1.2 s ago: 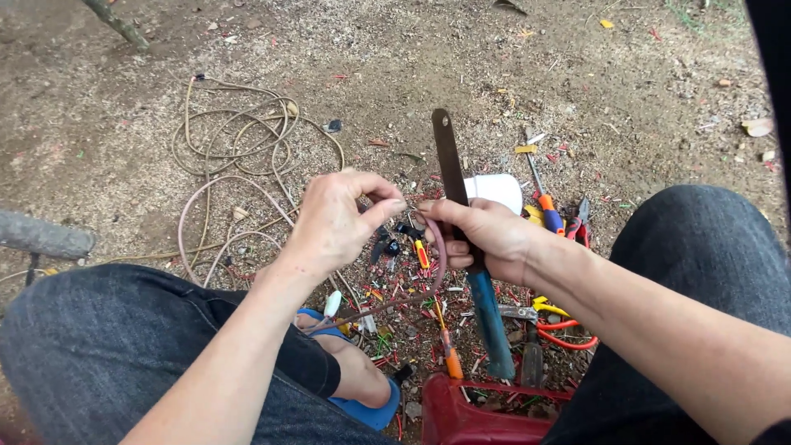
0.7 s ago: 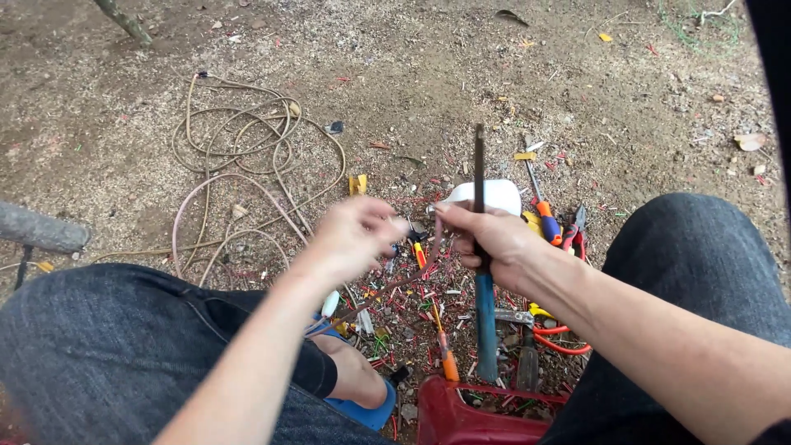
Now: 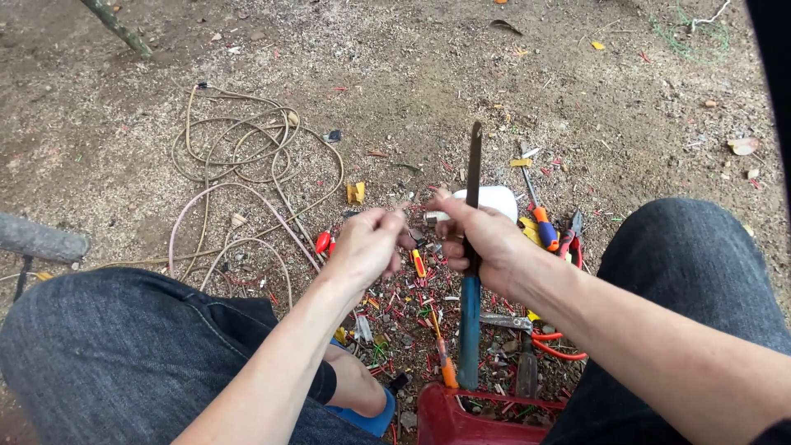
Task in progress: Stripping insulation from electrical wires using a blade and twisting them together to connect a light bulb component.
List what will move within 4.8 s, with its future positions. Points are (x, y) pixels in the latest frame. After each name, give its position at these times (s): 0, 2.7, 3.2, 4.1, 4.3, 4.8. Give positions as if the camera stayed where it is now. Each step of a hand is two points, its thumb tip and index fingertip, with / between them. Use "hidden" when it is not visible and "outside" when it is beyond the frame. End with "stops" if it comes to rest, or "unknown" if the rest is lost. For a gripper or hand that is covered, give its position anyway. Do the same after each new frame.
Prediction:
knife with blue handle: (471, 262) (344, 183) (349, 185) (403, 201) (411, 205) (479, 133)
left hand: (399, 213)/(407, 230) (397, 191)/(404, 210) (401, 193)/(405, 214) (457, 214)/(447, 239) (465, 231)/(453, 254) (466, 235)/(451, 236)
right hand: (436, 188)/(432, 208) (726, 16)/(722, 9) unknown

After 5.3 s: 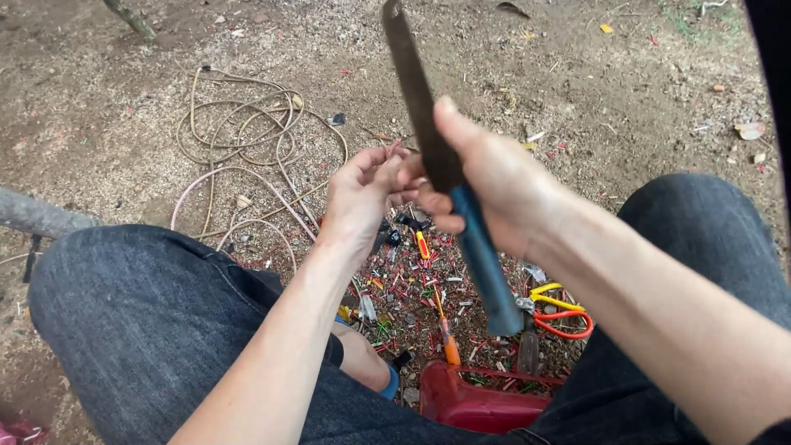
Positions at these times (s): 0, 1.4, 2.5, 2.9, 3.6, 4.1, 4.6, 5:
knife with blue handle: (455, 180) (454, 223) (473, 185) (474, 189) (475, 184) (457, 219) (449, 207) (445, 196)
short red-sheathed wire piece: (395, 151) (396, 152) (437, 166) (436, 163) (427, 171) (420, 169) (405, 172) (401, 165)
left hand: (397, 162)/(406, 155) (376, 144)/(392, 177) (416, 157)/(434, 184) (417, 156)/(432, 186) (407, 162)/(422, 187) (416, 152)/(422, 176) (398, 173)/(402, 169) (393, 167)/(393, 168)
right hand: (437, 94)/(412, 155) (440, 151)/(440, 196) (437, 168)/(436, 172) (437, 164)/(439, 170) (430, 170)/(437, 174) (423, 176)/(428, 180) (404, 182)/(422, 183) (398, 181)/(415, 179)

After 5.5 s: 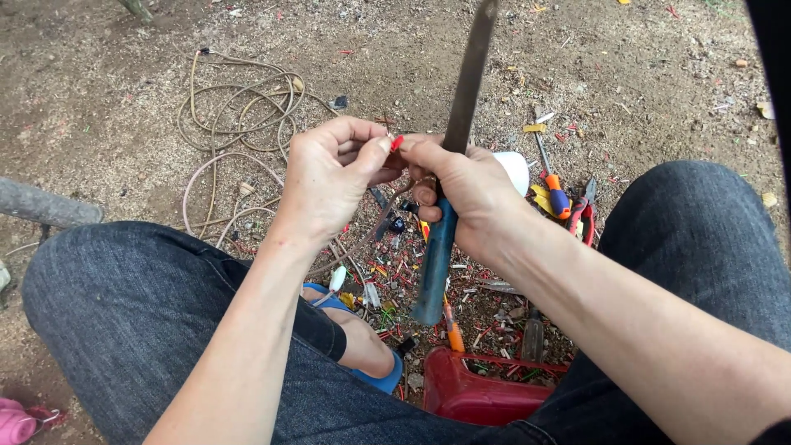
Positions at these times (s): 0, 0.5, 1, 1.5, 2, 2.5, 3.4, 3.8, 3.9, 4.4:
knife with blue handle: (451, 173) (451, 194) (446, 203) (448, 186) (449, 179) (449, 178) (449, 193) (448, 181) (451, 173) (463, 163)
short red-sheathed wire piece: (397, 143) (407, 145) (422, 149) (415, 137) (413, 138) (405, 140) (408, 147) (403, 147) (406, 147) (421, 150)
left hand: (390, 144)/(394, 137) (396, 143)/(406, 135) (413, 137)/(418, 126) (396, 130)/(400, 123) (398, 135)/(397, 131) (398, 142)/(394, 131) (394, 149)/(397, 139) (391, 148)/(396, 143) (392, 148)/(396, 143) (408, 156)/(409, 153)
right hand: (392, 148)/(407, 153) (410, 145)/(416, 156) (420, 148)/(417, 156) (420, 126)/(421, 149) (418, 128)/(416, 146) (415, 137)/(410, 140) (415, 141)/(409, 155) (402, 158)/(404, 154) (397, 160)/(406, 155) (417, 157)/(419, 159)

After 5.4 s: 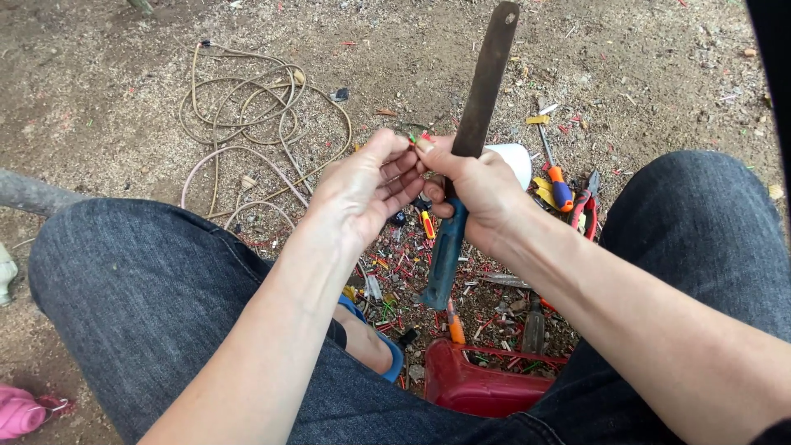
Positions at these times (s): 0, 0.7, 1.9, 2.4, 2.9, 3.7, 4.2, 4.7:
knife with blue handle: (466, 163) (464, 173) (466, 152) (465, 151) (464, 153) (460, 159) (448, 183) (455, 158)
short red-sheathed wire piece: (423, 138) (426, 137) (420, 126) (416, 128) (414, 129) (413, 135) (407, 145) (402, 143)
left hand: (411, 141)/(409, 144) (415, 141)/(412, 140) (404, 129)/(406, 114) (402, 144)/(404, 131) (407, 153)/(407, 146) (399, 135)/(403, 127) (391, 132)/(391, 129) (389, 125)/(407, 165)
right hand: (420, 144)/(419, 149) (422, 147)/(420, 150) (421, 130)/(420, 128) (421, 132)/(417, 131) (419, 133)/(416, 134) (414, 137)/(410, 138) (414, 144)/(406, 146) (405, 140)/(406, 148)

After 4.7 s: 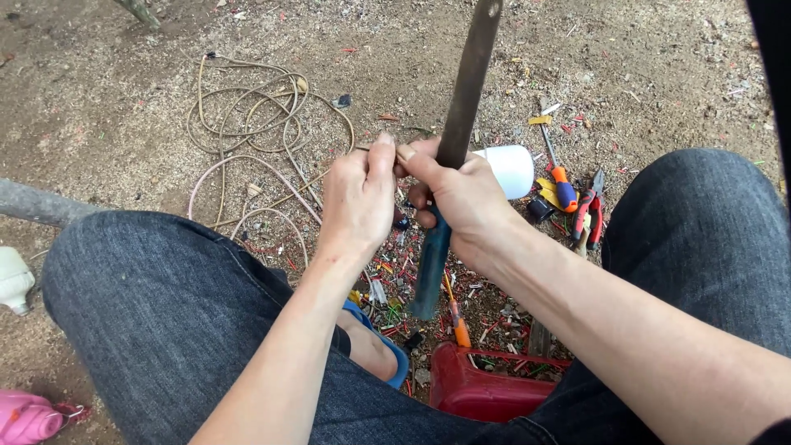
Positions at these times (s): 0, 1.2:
knife with blue handle: (450, 166) (428, 229)
short red-sheathed wire piece: (397, 152) (396, 136)
right hand: (400, 148)/(402, 157) (396, 159)/(390, 134)

